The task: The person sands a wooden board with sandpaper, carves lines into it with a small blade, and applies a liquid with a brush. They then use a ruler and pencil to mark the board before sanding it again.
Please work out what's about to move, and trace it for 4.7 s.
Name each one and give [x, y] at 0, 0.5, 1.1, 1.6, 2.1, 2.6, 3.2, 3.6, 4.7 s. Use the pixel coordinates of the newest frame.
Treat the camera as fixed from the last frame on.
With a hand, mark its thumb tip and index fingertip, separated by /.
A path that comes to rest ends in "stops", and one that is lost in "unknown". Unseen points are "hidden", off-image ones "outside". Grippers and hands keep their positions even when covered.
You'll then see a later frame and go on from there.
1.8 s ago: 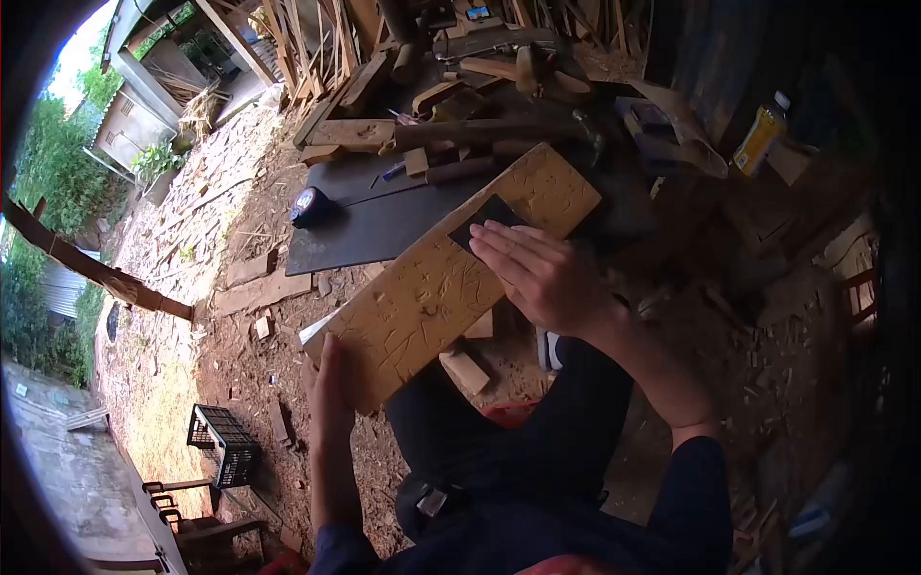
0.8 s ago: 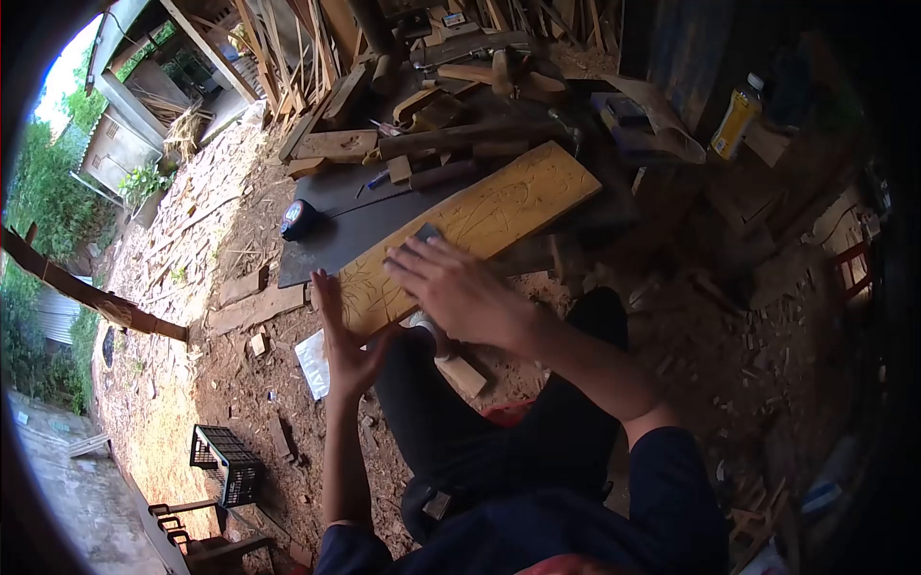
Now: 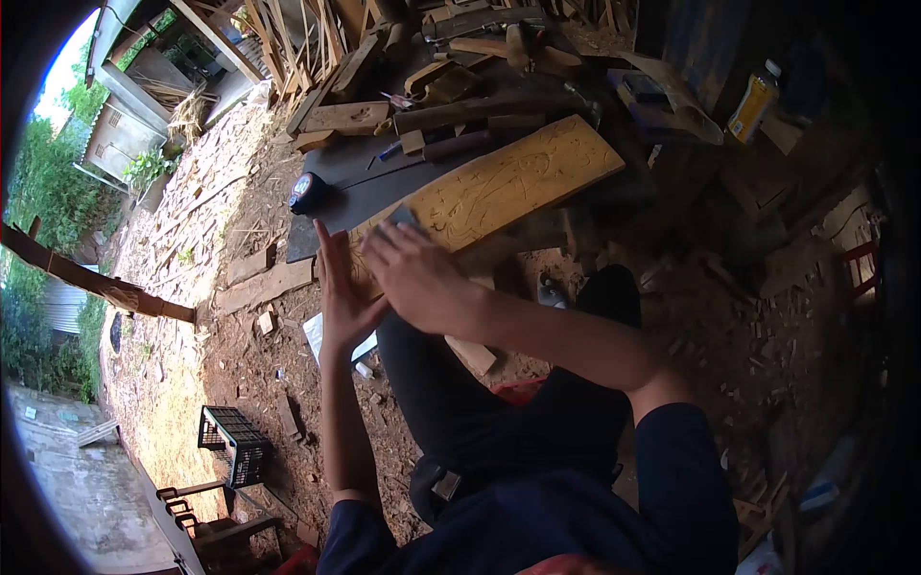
carved wooden board: [475, 198] [455, 210] [453, 213] [454, 212] [448, 215] [447, 215] [454, 202] [470, 194] [462, 192]
dark sandpaper square: [399, 224] [553, 144] [569, 142] [499, 185] [530, 158] [526, 171] [526, 159] [431, 196] [395, 189]
right hand: [387, 273]/[370, 238] [526, 159]/[525, 139] [559, 157]/[564, 136] [492, 205]/[493, 181] [514, 176]/[516, 152] [519, 195]/[514, 169] [519, 188]/[513, 162] [436, 235]/[419, 208] [396, 232]/[375, 207]

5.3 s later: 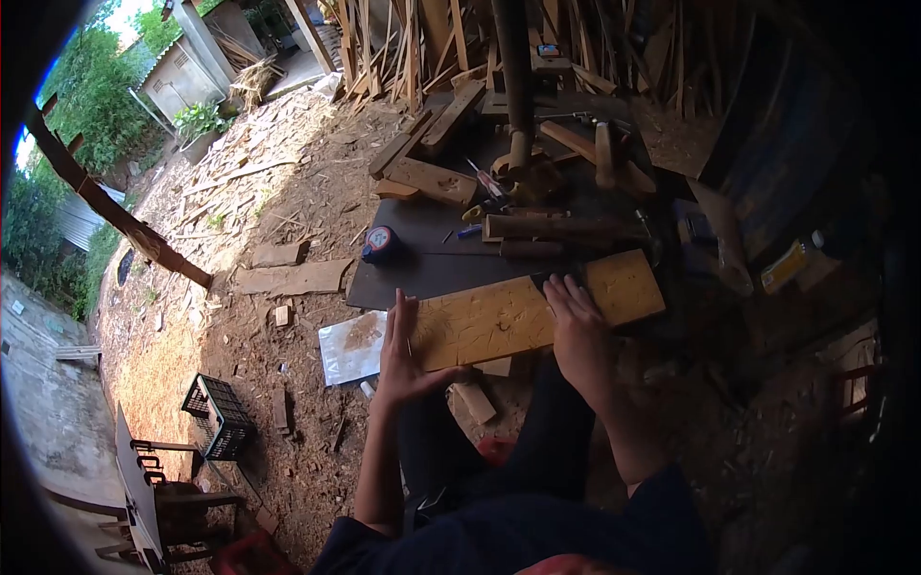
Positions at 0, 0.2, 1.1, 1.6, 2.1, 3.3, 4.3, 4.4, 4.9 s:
carved wooden board: [527, 312] [528, 310] [508, 315] [509, 314] [506, 313] [526, 312] [526, 311] [527, 310] [538, 307]
dark sandpaper square: [558, 283] [595, 277] [618, 268] [588, 283] [586, 283] [497, 280] [563, 291] [522, 309] [497, 317]
right hand: [554, 312]/[544, 286] [592, 300]/[589, 277] [610, 284]/[608, 264] [581, 307]/[575, 285] [579, 307]/[574, 286] [491, 310]/[486, 283] [559, 315]/[558, 295] [527, 337]/[518, 318] [509, 340]/[499, 325]

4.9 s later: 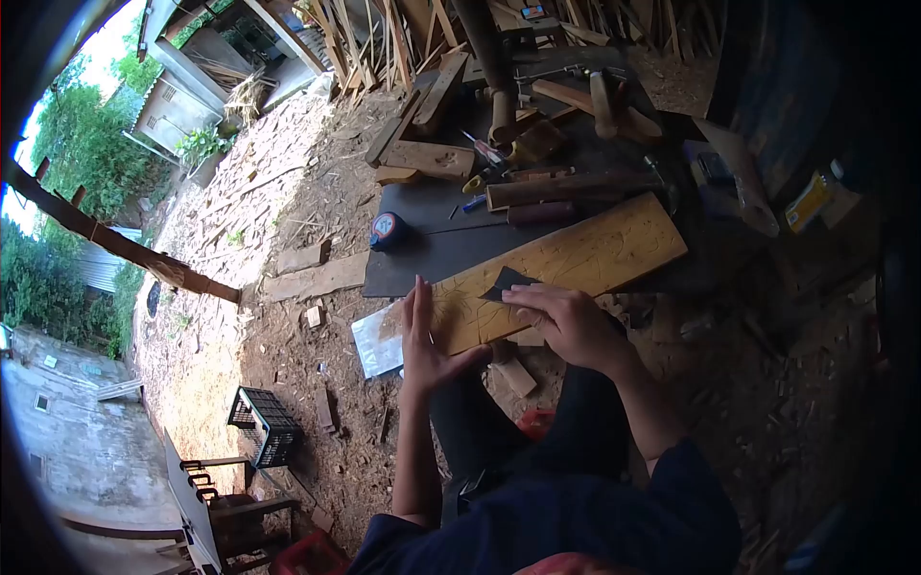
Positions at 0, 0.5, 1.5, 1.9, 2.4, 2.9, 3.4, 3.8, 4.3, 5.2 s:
carved wooden board: [553, 272] [538, 279] [560, 259] [562, 255] [545, 260] stops
dark sandpaper square: [511, 287] [554, 241] [623, 162] stops
blue tape measure: [387, 231] [387, 231] [387, 231] [387, 231] [387, 228] [392, 197] stops
long file with dark wooden handle: [505, 218] [505, 218] [505, 218] [505, 218] [505, 218] [505, 218] [505, 218] [505, 220] [499, 218] [512, 376]
left hand: [487, 349]/[418, 278] [488, 348]/[420, 277] [481, 264]/[478, 231] [508, 231]/[510, 208] [405, 235]/[374, 202] [407, 202]/[382, 174] [456, 226]/[450, 216] [459, 226]/[451, 217] [443, 222]/[445, 216] [439, 383]/[450, 366]
right hand: [525, 310]/[513, 296] [627, 201]/[633, 172] [664, 228]/[668, 217] [664, 227]/[665, 218] [663, 227]/[665, 217] [663, 227]/[664, 218] [662, 227]/[663, 217] [663, 227]/[664, 218] [665, 228]/[666, 220] [546, 391]/[545, 343]

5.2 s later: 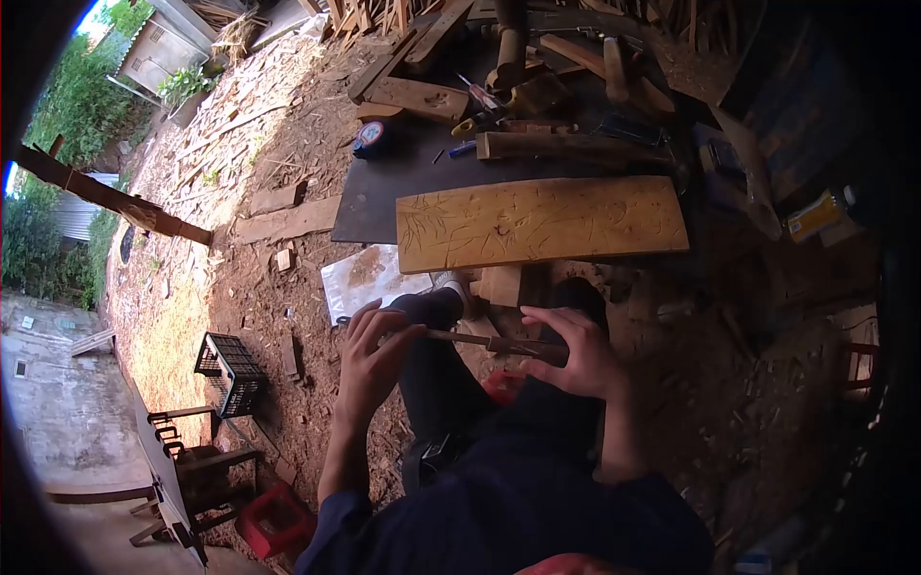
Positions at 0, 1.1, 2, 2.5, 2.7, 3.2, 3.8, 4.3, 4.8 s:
long file with dark wooden handle: [486, 342] [497, 349] [565, 312] [567, 291] [566, 284] [564, 281] [558, 296] [558, 276] [557, 280]
left hand: [406, 343]/[419, 326] [448, 340]/[463, 329] [498, 262]/[526, 284] [496, 229]/[523, 254] [493, 228]/[523, 249] [495, 233]/[512, 247] [496, 233]/[511, 253] stops
right hand: [523, 363]/[526, 310] [515, 372]/[518, 351] [566, 361]/[562, 355] [562, 340]/[558, 333] [561, 334]/[558, 327] [561, 328]/[558, 321] [552, 340]/[546, 337] [557, 318]/[555, 311] [555, 320]/[550, 316]

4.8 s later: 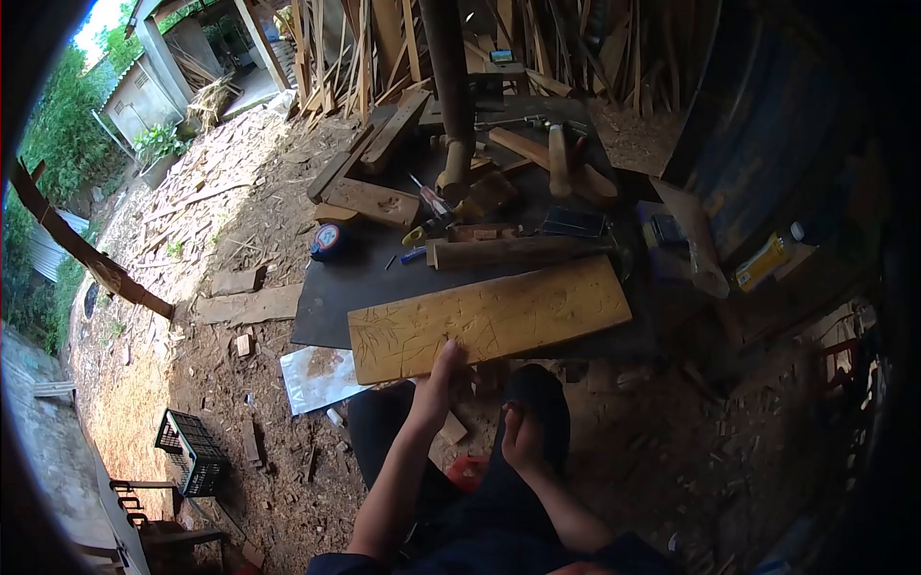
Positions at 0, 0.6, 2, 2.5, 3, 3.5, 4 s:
carved wooden board: [491, 318] [492, 318] [479, 321] stops
long file with dark wooden handle: [509, 374] [505, 374] [509, 354] [513, 346] [517, 372] [515, 352] [516, 354]
right hand: [510, 411]/[505, 407] [510, 411]/[503, 407] [504, 400]/[500, 396] [504, 397]/[498, 395] [503, 398]/[500, 395] [502, 391]/[496, 387] [497, 393]/[494, 390]

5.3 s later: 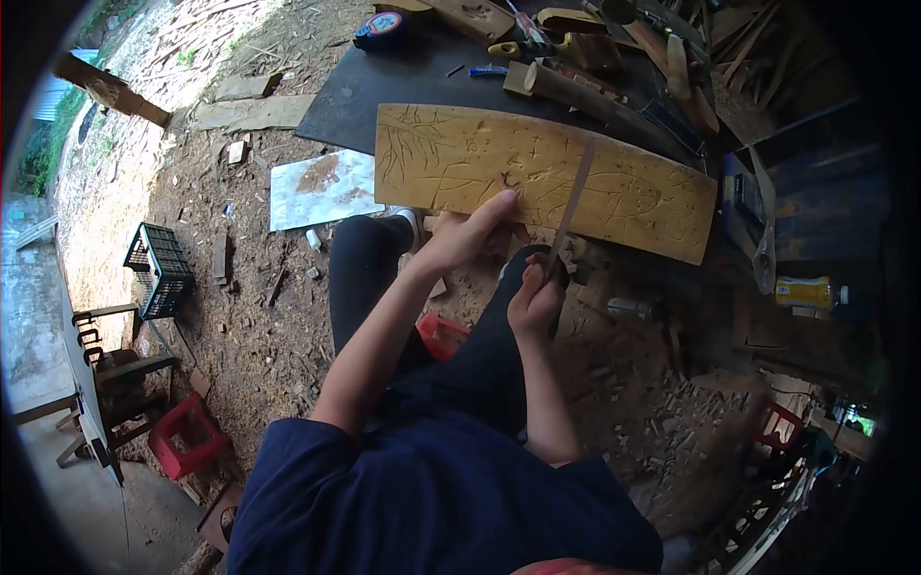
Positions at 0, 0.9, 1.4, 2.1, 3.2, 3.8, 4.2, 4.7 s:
long file with dark wooden handle: [567, 218] [558, 228] [554, 240] [547, 238] [541, 244] [541, 250] [548, 240] [542, 252]
left hand: [502, 192]/[516, 213] [503, 187]/[516, 212] [505, 184]/[518, 231] [497, 195]/[508, 231] [484, 188]/[499, 182] [482, 190]/[484, 204] stops
right hand: [530, 268]/[525, 262] [530, 266]/[525, 260] [525, 282]/[518, 280] [526, 287]/[519, 281] [517, 278]/[512, 271] [523, 277]/[517, 271] [521, 282]/[515, 277] [521, 275]/[517, 269]

